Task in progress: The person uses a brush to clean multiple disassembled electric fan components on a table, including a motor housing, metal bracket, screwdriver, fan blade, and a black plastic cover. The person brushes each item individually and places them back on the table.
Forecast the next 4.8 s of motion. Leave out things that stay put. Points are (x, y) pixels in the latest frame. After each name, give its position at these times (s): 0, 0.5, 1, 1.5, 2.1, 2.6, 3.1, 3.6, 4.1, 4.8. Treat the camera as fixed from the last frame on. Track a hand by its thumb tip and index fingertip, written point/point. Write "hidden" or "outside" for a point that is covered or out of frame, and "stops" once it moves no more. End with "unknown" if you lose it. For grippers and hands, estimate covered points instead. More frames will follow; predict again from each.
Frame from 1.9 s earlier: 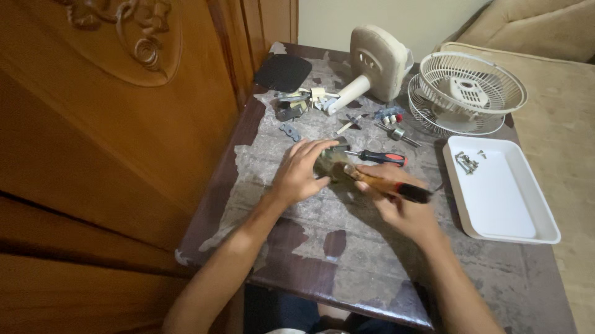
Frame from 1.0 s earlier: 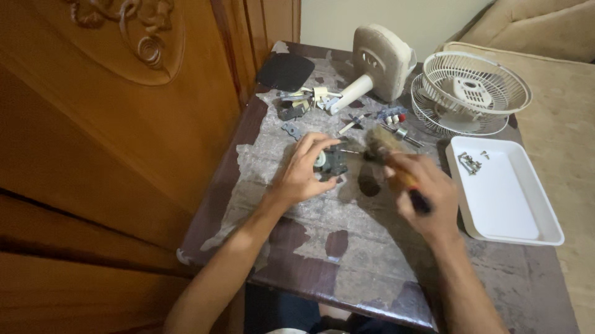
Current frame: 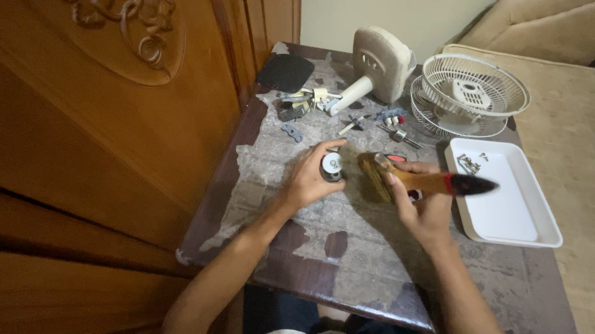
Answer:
paintbrush with orange and black handle: (414, 179) (409, 178) (415, 177) (448, 190) (400, 186) (391, 191) (399, 191) (391, 195) (383, 183) (370, 180)
dark gray motor housing with white gear: (332, 166) (336, 167) (340, 164) (347, 159) (332, 151) (332, 153) (329, 161) (338, 150) (349, 156) (345, 154)
left hand: (345, 184)/(341, 143) (347, 185)/(345, 145) (344, 184)/(344, 146) (343, 183)/(341, 142) (337, 173)/(328, 131) (339, 184)/(331, 140) (338, 187)/(330, 149) (338, 183)/(333, 135) (340, 179)/(350, 150) (335, 169)/(347, 137)
right hand: (391, 178)/(407, 164) (386, 181)/(396, 168) (393, 177)/(404, 167) (430, 177)/(447, 171) (385, 184)/(397, 174) (379, 197)/(392, 187) (384, 189)/(396, 181) (375, 191)/(389, 187) (368, 184)/(382, 174) (372, 186)/(368, 168)

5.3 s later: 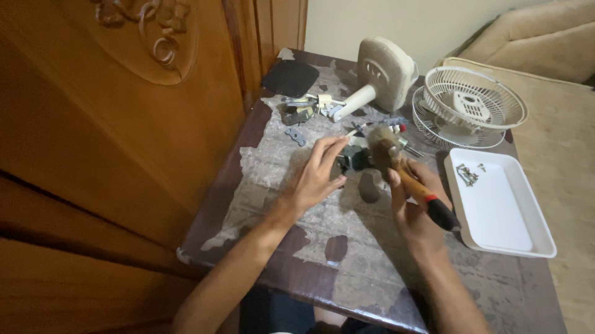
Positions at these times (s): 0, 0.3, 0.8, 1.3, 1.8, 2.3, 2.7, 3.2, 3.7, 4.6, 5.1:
paintbrush with orange and black handle: (407, 178) (426, 184) (424, 185) (427, 187) (427, 192) (427, 191) (435, 194) (421, 189) (384, 202) (379, 204) (394, 191)
dark gray motor housing with white gear: (352, 159) (351, 160) (354, 172) (356, 181) (358, 185) (356, 178) (350, 160) (349, 157) (335, 164) (331, 159) (344, 173)
left hand: (347, 180)/(346, 141) (341, 177)/(353, 162) (340, 172)/(357, 168) (345, 179)/(358, 171) (345, 179)/(360, 177) (347, 177)/(355, 170) (337, 176)/(342, 156) (337, 177)/(337, 146) (348, 185)/(343, 146) (336, 182)/(332, 137) (349, 190)/(349, 153)
right hand: (393, 177)/(411, 163) (409, 174)/(423, 167) (406, 178)/(419, 173) (405, 183)/(420, 173) (408, 187)/(419, 178) (410, 186)/(419, 177) (418, 184)/(433, 179) (401, 192)/(406, 187) (367, 203)/(376, 192) (366, 208)/(373, 197) (381, 191)/(393, 183)

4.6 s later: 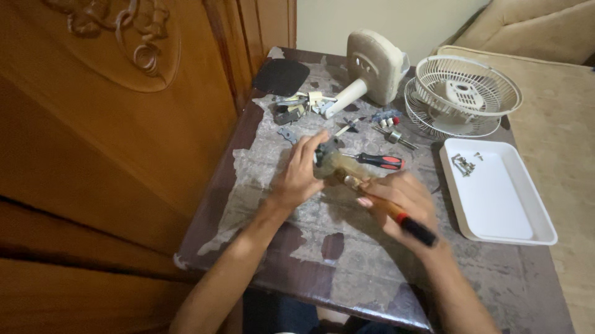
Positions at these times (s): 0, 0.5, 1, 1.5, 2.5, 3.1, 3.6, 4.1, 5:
paintbrush with orange and black handle: (374, 197) (389, 183) (395, 183) (398, 184) (419, 176) (422, 176) (446, 170) (427, 172) (426, 174)
dark gray motor housing with white gear: (325, 153) (339, 166) (314, 141) (320, 148) (335, 168) (345, 167) (293, 130) (276, 125) (253, 125)
left hand: (331, 176)/(324, 130) (346, 184)/(343, 146) (329, 151)/(315, 124) (327, 152)/(318, 132) (339, 190)/(342, 151) (337, 186)/(342, 150) (300, 153)/(276, 116) (280, 141)/(259, 113) (269, 132)/(262, 119)
right hand: (361, 202)/(367, 190) (376, 183)/(387, 176) (375, 179)/(386, 167) (382, 182)/(392, 171) (405, 170)/(408, 166) (402, 174)/(416, 160) (423, 158)/(431, 155) (407, 166)/(413, 160) (404, 169)/(411, 162)

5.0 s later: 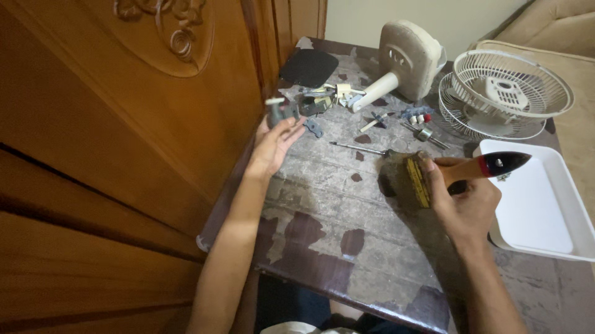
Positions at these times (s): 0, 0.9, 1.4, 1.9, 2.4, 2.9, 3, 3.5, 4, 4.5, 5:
paintbrush with orange and black handle: (456, 173) (450, 169) (453, 173) (451, 173) (454, 172) (455, 175) (454, 174) (454, 176) (451, 174) (436, 180) (436, 179)
dark gray motor housing with white gear: (278, 112) (273, 128) (271, 134) stops
small flat metal bracket: (313, 128) (313, 128) (313, 128) (327, 129) (356, 133) (373, 163) (372, 165) (375, 168) (375, 169) (375, 162) (376, 156)
left hand: (293, 121)/(286, 108) (296, 136)/(263, 107) (310, 135)/(321, 127) (308, 127)/(314, 125) (345, 143)/(342, 128) (360, 163)/(360, 154) (361, 165)/(363, 153) (364, 169)/(364, 163) (359, 174)/(365, 165) (352, 167)/(358, 160) (357, 161)/(362, 153)
right hand: (432, 165)/(440, 159) (428, 165)/(437, 158) (427, 166)/(435, 161) (425, 167)/(435, 159) (428, 165)/(436, 161) (429, 165)/(439, 158) (427, 168)/(437, 161) (430, 166)/(440, 160) (426, 167)/(432, 163) (412, 178)/(420, 170) (417, 172)/(427, 166)

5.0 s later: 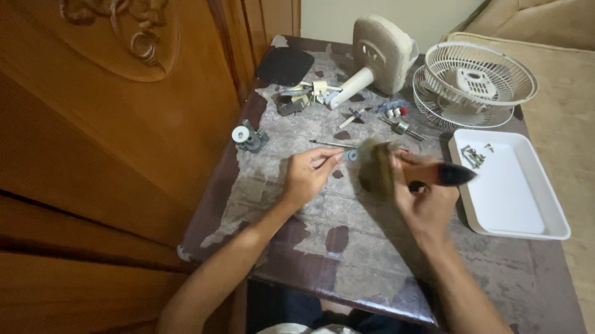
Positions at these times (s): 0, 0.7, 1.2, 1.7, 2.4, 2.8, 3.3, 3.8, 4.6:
paintbrush with orange and black handle: (414, 173) (405, 173) (411, 167) (414, 170) (414, 173) (376, 187) (385, 179) (402, 171) (381, 176)
small flat metal bracket: (349, 156) (343, 152) (348, 146) (348, 146) (339, 141) (340, 142) (341, 143) (343, 144) hidden
left hand: (337, 159)/(341, 151) (333, 155)/(337, 147) (333, 153)/(336, 144) (330, 150)/(335, 140) (326, 145)/(329, 137) (329, 150)/(334, 146) (333, 153)/(337, 150) (330, 153)/(337, 148) (330, 156)/(335, 152)
right hand: (394, 167)/(404, 160) (387, 170)/(397, 162) (392, 161)/(402, 154) (392, 160)/(402, 156) (392, 165)/(404, 157) (357, 184)/(370, 176) (368, 177)/(377, 175) (383, 168)/(396, 160) (369, 178)/(374, 170)

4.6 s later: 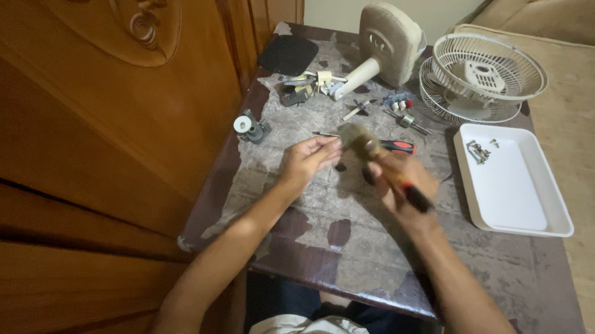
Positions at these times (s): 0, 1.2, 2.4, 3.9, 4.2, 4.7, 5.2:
paintbrush with orange and black handle: (386, 169) (374, 191) (405, 170) (370, 187) (383, 186) (400, 184) (396, 186)
small flat metal bracket: hidden hidden (349, 133) hidden (337, 127) stops
left hand: (333, 147)/(338, 144) (326, 139)/(335, 136) (337, 148)/(339, 138) (325, 138)/(334, 139) (321, 135)/(328, 134) (327, 135)/(333, 139) (328, 140)/(332, 138)
right hand: (373, 170)/(379, 163) (361, 192)/(360, 180) (388, 163)/(401, 159) (362, 187)/(363, 178) (369, 183)/(372, 172) (377, 176)/(392, 166) (377, 186)/(387, 168)

